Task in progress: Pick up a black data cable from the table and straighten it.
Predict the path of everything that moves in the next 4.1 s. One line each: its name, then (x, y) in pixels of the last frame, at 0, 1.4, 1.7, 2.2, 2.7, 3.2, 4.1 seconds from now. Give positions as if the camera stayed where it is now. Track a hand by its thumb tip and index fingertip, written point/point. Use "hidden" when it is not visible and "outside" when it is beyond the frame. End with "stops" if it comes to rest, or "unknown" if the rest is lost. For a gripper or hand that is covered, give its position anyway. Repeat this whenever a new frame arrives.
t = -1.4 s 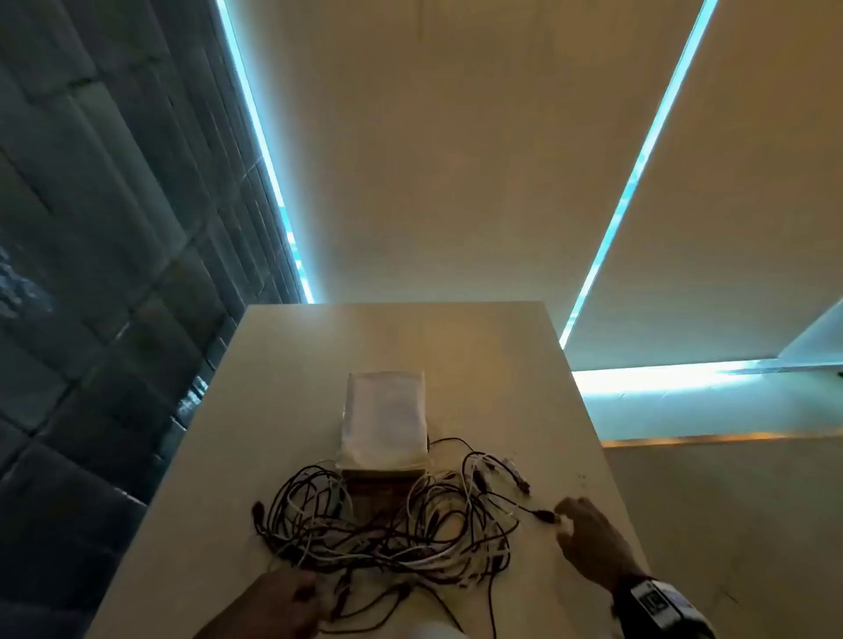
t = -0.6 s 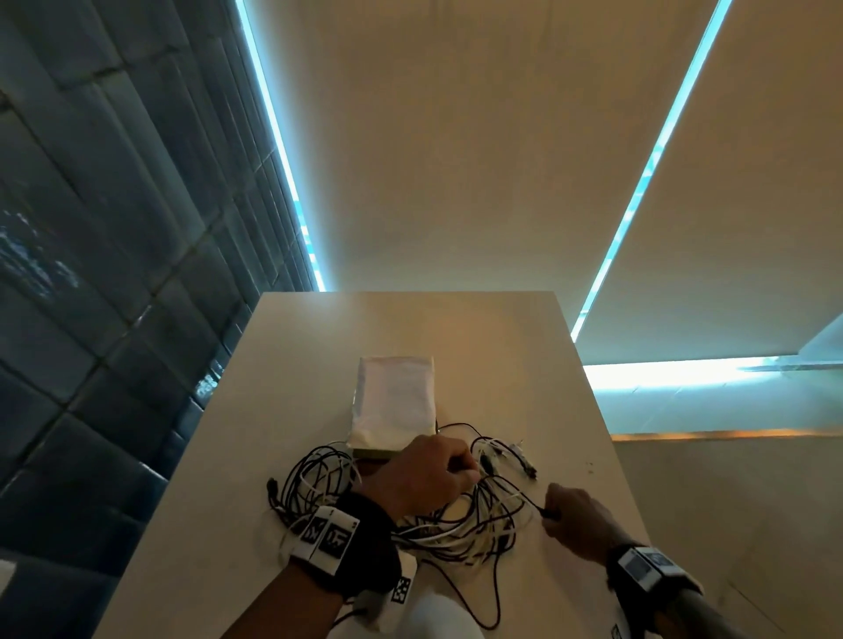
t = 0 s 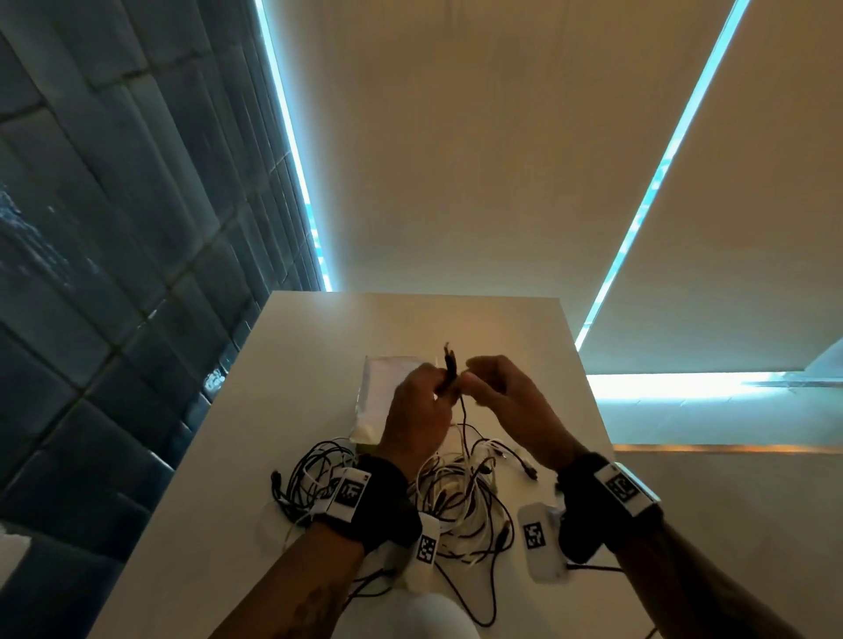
black USB data cable: (461, 399) (407, 374) (418, 388) (381, 399) (368, 404) (382, 388) (354, 387)
left hand: (462, 378)/(460, 381) (367, 357)/(385, 376) (367, 331)/(382, 352) (331, 331)/(346, 349) (329, 337)/(345, 350) (351, 344)/(370, 358) (304, 312)/(320, 339)
right hand: (464, 379)/(463, 368) (422, 377)/(419, 392) (414, 403)/(414, 423) (417, 424)/(420, 445) (433, 390)/(429, 409) (404, 400)/(400, 425) (407, 431)/(407, 451)

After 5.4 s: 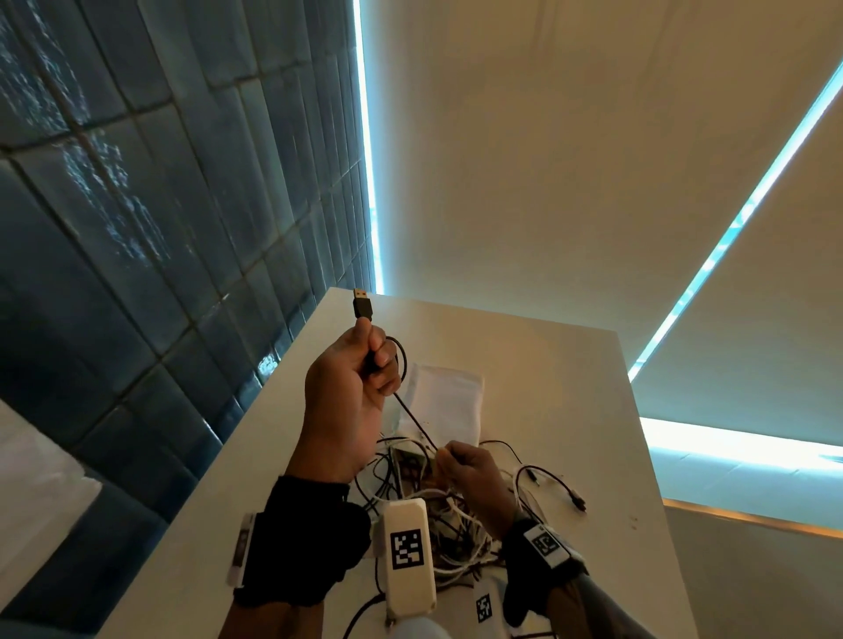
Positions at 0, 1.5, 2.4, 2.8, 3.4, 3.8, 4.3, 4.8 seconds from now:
black USB data cable: (399, 397) (395, 397) (401, 401) (412, 382) (392, 372) (390, 392) (411, 394) (403, 382)
left hand: (363, 322)/(378, 348) (361, 321)/(370, 346) (389, 355)/(402, 377) (373, 328)/(382, 349) (350, 318)/(360, 345) (370, 343)/(381, 366) (380, 344)/(393, 364) (366, 329)/(378, 355)
right hand: (439, 452)/(442, 473) (417, 445)/(415, 476) (426, 409)/(422, 416) (425, 433)/(422, 456) (430, 465)/(429, 486) (450, 412)/(443, 420) (418, 433)/(413, 441) (424, 455)/(424, 477)

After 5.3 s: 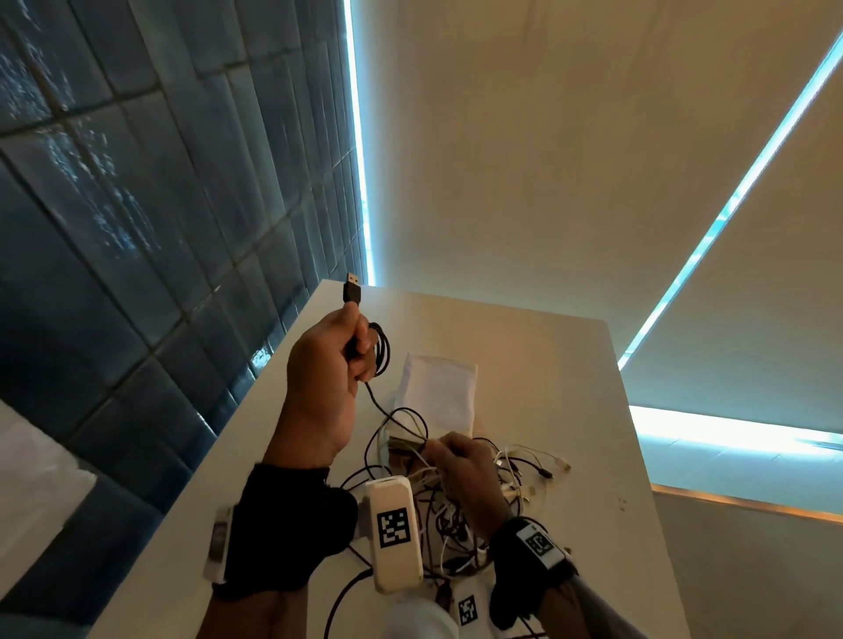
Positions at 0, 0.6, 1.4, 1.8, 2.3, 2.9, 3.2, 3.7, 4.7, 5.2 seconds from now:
black USB data cable: (377, 366) (390, 392) (388, 354) (378, 374) (398, 383) (394, 372) (381, 354) (381, 400) (377, 362) (367, 372)
left hand: (353, 310)/(362, 338) (382, 350)/(393, 370) (343, 295)/(352, 326) (354, 319)/(364, 344) (375, 339)/(385, 360) (354, 322)/(362, 349) (335, 305)/(348, 333) (364, 357)/(379, 372) (355, 316)/(373, 353) (339, 323)/(353, 354)
right hand: (429, 442)/(425, 458) (425, 400)/(426, 409) (425, 448)/(418, 467) (450, 416)/(444, 424) (413, 420)/(410, 430) (425, 455)/(417, 470) (426, 463)/(421, 478) (435, 391)/(433, 401) (419, 452)/(416, 468) (436, 434)/(431, 443)

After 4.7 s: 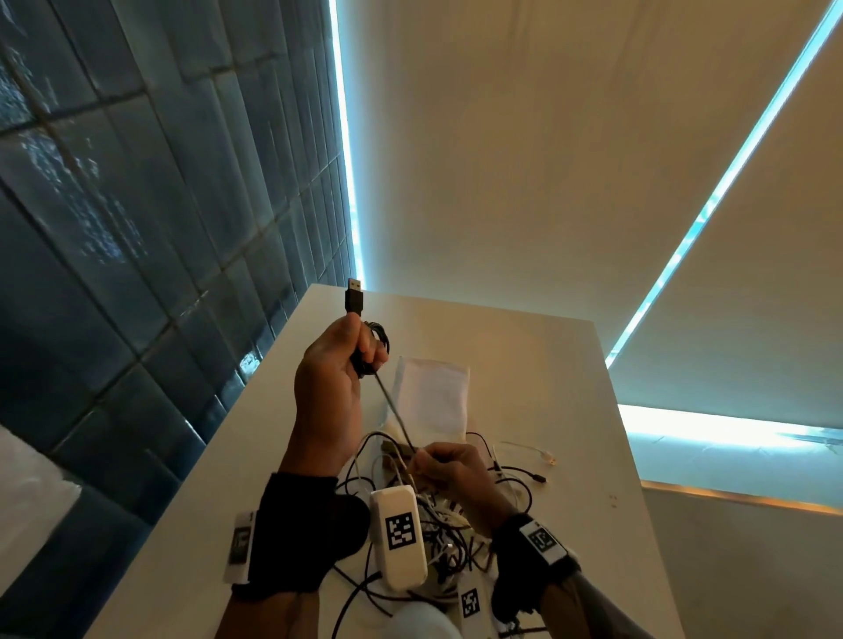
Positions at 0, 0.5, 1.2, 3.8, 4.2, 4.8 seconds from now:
left hand: (350, 317)/(370, 354) (333, 326)/(348, 356) (341, 315)/(347, 340) unknown
right hand: (414, 454)/(411, 469) (431, 435)/(426, 445) (409, 403)/(402, 422) unknown

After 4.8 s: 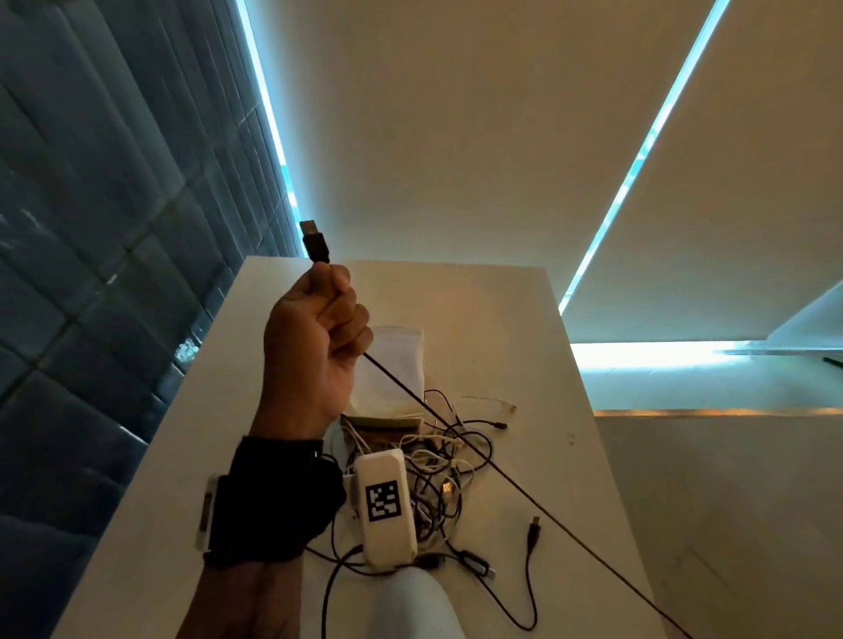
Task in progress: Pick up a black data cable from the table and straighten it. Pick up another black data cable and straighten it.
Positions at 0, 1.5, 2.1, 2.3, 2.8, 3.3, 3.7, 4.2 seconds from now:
black USB data cable: hidden (414, 427) (426, 426) (403, 416) (335, 394) (323, 406) (348, 385) (318, 418)
black USB data cable: (531, 599) (527, 484) (431, 373) (409, 393) (359, 389) (342, 316) (337, 361) (337, 420)

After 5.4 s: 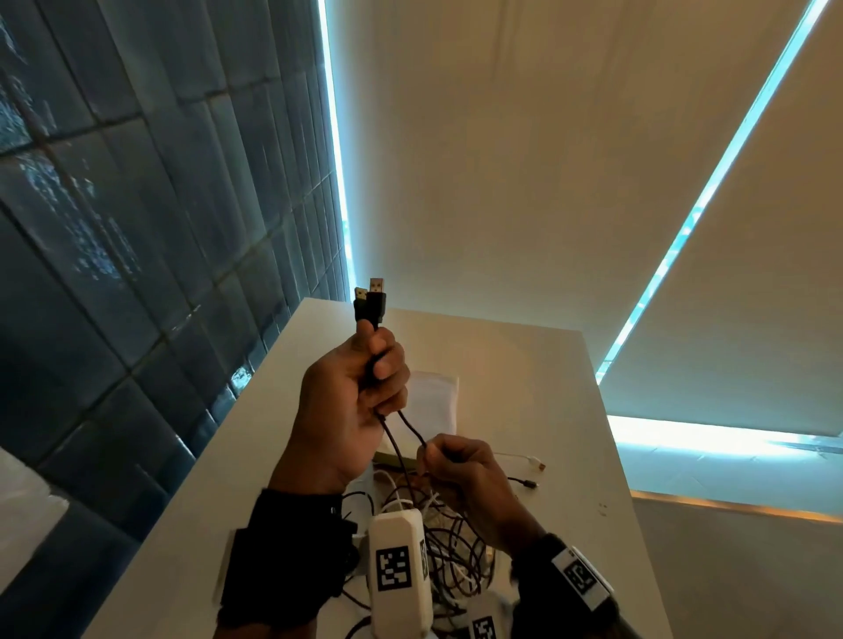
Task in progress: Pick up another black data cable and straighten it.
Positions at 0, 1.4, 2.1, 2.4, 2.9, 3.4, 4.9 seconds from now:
black USB data cable: (389, 432) (381, 417) (361, 432) (356, 435) (371, 422) (363, 429) (368, 418)
black USB data cable: (408, 424) (397, 393) (387, 427) (392, 424) (389, 384) (387, 425) (393, 413)
left hand: (366, 320)/(377, 351) (353, 319)/(373, 343) (346, 316)/(359, 350) (348, 324)/(361, 353) (348, 326)/(368, 350) (339, 311)/(353, 343) (349, 304)/(364, 339)
right hand: (426, 451)/(425, 470) (416, 425)/(415, 441) (414, 461)/(415, 477) (435, 444)/(431, 462) (408, 408)/(407, 431) (413, 450)/(413, 468) (413, 443)/(414, 466)

